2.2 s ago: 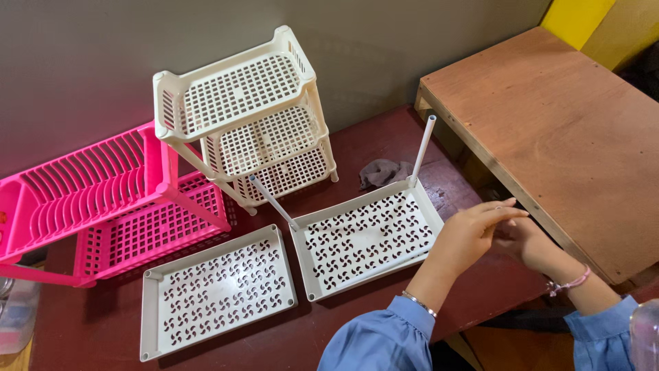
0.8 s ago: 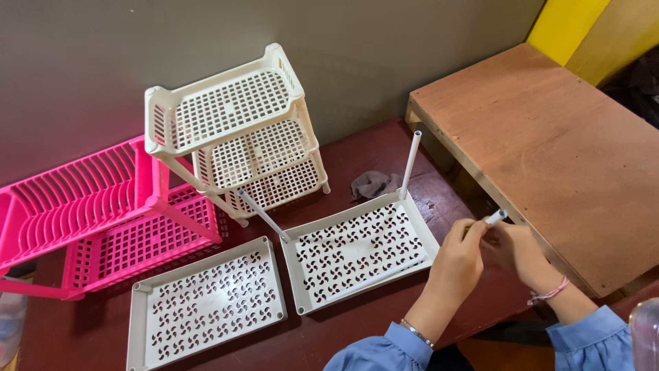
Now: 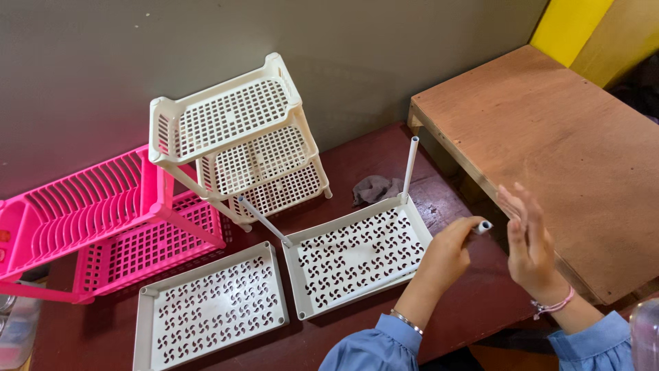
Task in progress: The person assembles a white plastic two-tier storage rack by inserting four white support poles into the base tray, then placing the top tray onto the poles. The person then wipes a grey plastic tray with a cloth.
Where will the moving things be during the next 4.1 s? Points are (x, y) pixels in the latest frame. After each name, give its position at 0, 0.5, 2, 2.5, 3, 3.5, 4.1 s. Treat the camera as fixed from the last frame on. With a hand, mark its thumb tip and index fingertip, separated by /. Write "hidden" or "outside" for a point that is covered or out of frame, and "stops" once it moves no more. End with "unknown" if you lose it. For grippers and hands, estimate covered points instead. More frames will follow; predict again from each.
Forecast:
left hand: (467, 242)/(481, 222) (482, 253)/(482, 238) (460, 249)/(474, 231) (469, 246)/(479, 227) (475, 249)/(481, 233) (482, 244)/(481, 231) (483, 246)/(485, 242)
right hand: (512, 218)/(518, 183) (473, 235)/(469, 222) (476, 240)/(469, 223) (483, 229)/(484, 218) (481, 226)/(477, 217) (482, 230)/(478, 218) (469, 235)/(466, 223)

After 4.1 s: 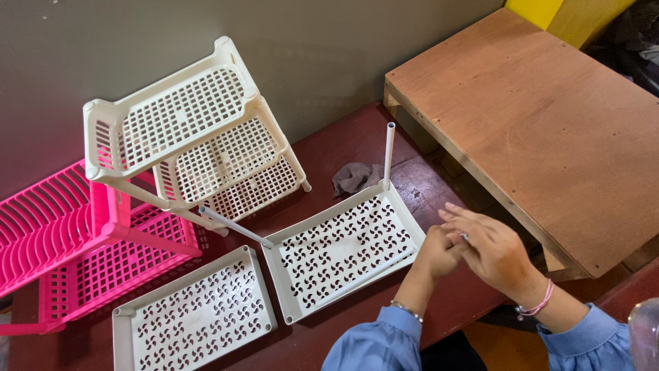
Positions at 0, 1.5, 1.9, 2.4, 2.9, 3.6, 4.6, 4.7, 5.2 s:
white plastic support pole: (456, 241) hidden hidden hidden (444, 227) (449, 224) (454, 233) (453, 234) (449, 239)
left hand: (468, 239)/(470, 234) (479, 246)/(484, 242) (480, 246)/(485, 241) (479, 245)/(481, 234) (462, 226)/(462, 223) (467, 222)/(469, 217) (479, 233)/(476, 229) (475, 236)/(471, 230) (469, 236)/(463, 244)
right hand: (452, 236)/(448, 223) (440, 208)/(450, 222) (448, 209)/(443, 210) (453, 204)/(438, 200) (462, 190)/(435, 202) (451, 226)/(437, 218) (465, 232)/(453, 219) (466, 231)/(456, 217) (460, 238)/(457, 223)

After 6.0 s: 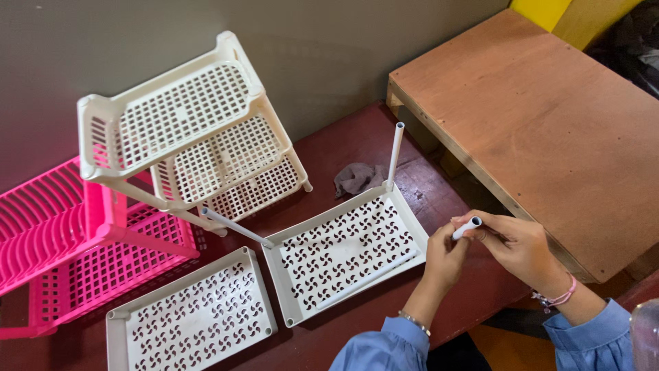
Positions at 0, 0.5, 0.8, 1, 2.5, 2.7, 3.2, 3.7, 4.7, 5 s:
white plastic support pole: (456, 235) (453, 233) (451, 235) (454, 237) (457, 244) (458, 243) (454, 244) (454, 242) (451, 245) (448, 251)
left hand: (470, 234)/(472, 230) (477, 235)/(469, 244) (472, 240)/(475, 236) (468, 243)/(470, 235) (467, 250)/(466, 236) (471, 238)/(472, 229) (470, 241)/(462, 256) (481, 244)/(480, 248) (471, 253)/(469, 258) (447, 264)/(438, 251)
right hand: (469, 232)/(466, 213) (465, 228)/(466, 212) (471, 236)/(459, 209) (474, 230)/(462, 212) (470, 243)/(460, 226) (469, 240)/(465, 223) (469, 238)/(463, 221) (469, 240)/(462, 220) (460, 245)/(465, 228) (457, 245)/(461, 229)

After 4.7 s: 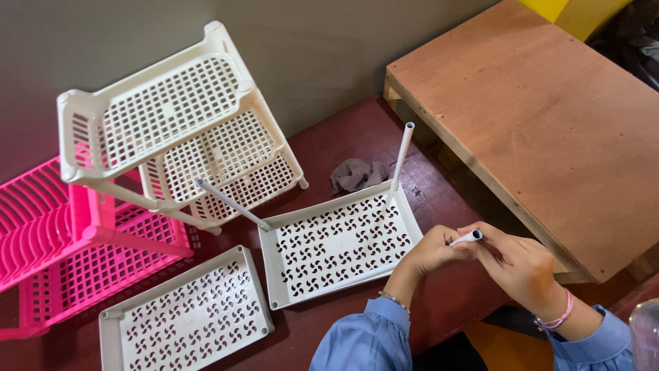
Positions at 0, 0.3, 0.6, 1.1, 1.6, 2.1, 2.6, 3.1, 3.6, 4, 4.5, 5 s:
white plastic support pole: (453, 244) (450, 249) (450, 249) (477, 233) (486, 235) stops
white plastic support pole: (364, 276) (364, 276) (363, 282) (372, 294) (294, 310) (261, 332) (274, 324) (282, 302) (270, 362) outside outside outside
white perforated base tray with poles: (342, 243) (340, 249) (356, 262) (356, 262) (356, 262) (356, 262) (362, 280) (351, 299) (351, 299) (356, 288) (361, 278) (368, 263)
left hand: (472, 252)/(469, 257) (447, 262)/(438, 249) (395, 267)/(383, 270) (378, 283)/(367, 282) (317, 285)/(307, 283) (296, 321)/(295, 312) (304, 328)/(302, 315) (310, 307)/(307, 302) (313, 302)/(304, 295) (325, 332)/(329, 331) (303, 344)/(293, 334) (294, 356)/(296, 340)
right hand: (463, 244)/(469, 227) (460, 244)/(465, 228) (448, 253)/(442, 242) (473, 228)/(476, 221) (481, 226)/(487, 208) (436, 306)/(423, 296) (399, 311)/(379, 290) (310, 343)/(299, 297) (274, 353)/(258, 330) (278, 332)/(269, 317) (282, 354)/(267, 339) (289, 363)/(278, 343)

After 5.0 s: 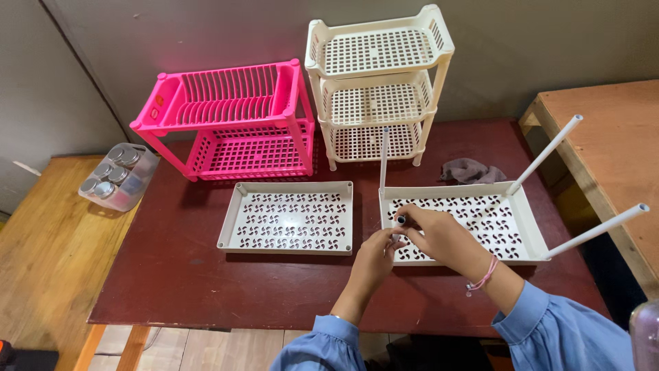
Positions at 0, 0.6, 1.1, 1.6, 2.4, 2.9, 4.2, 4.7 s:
white plastic support pole: (396, 236) (395, 229) (395, 229) (385, 229) (383, 233) stops
white perforated base tray with poles: (460, 225) (456, 225) (456, 225) (456, 225) (456, 225) (456, 225) (455, 241) (454, 249)
left hand: (394, 243)/(404, 229) (391, 234)/(396, 225) (389, 238)/(397, 227) (380, 237)/(395, 225) (383, 240)/(397, 234) (388, 247)/(385, 241) (379, 240)/(394, 238) (384, 243)/(392, 244)
right hand: (405, 231)/(400, 216) (400, 220)/(396, 212) (396, 221)/(395, 213) (383, 218)/(381, 211) (384, 226)/(387, 216) (381, 225)/(387, 219) (378, 225)/(384, 216) (376, 224)/(381, 216)

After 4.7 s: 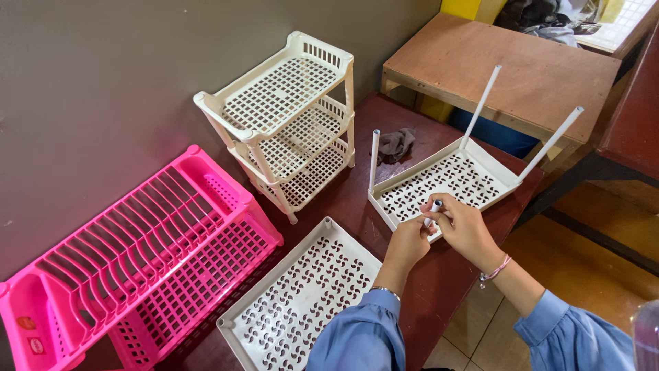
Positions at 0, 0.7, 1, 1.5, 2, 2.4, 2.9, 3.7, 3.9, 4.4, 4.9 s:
white plastic support pole: (428, 222) (428, 228) (421, 232) hidden hidden hidden (430, 237) (422, 227) hidden hidden hidden
white perforated base tray with poles: (444, 191) (444, 191) (444, 191) (444, 191) (444, 191) (444, 191) (444, 191) (447, 203) (465, 199) (434, 261) (482, 287)
white perforated plastic tray: (306, 304) (306, 304) (306, 304) (306, 304) (306, 304) (306, 304) (307, 305) (327, 279) (366, 234) (437, 192) (442, 188)
left hand: (427, 229)/(432, 224) (441, 230)/(437, 228) (442, 227)/(442, 226) (443, 235)/(443, 236) (440, 232)/(440, 233) (439, 229)/(442, 231) (386, 296)/(357, 262) (384, 322)/(388, 313) (437, 298)/(442, 288) (517, 251)/(516, 241) (526, 240)/(524, 228)
right hand: (432, 213)/(430, 204) (430, 181)/(427, 205) (411, 199)/(437, 221) (420, 199)/(440, 222) (421, 197)/(436, 223) (428, 189)/(427, 216) (451, 194)/(426, 202) (420, 255)/(414, 235) (415, 257)/(408, 248) (432, 259)/(414, 254) (595, 164)/(534, 170)

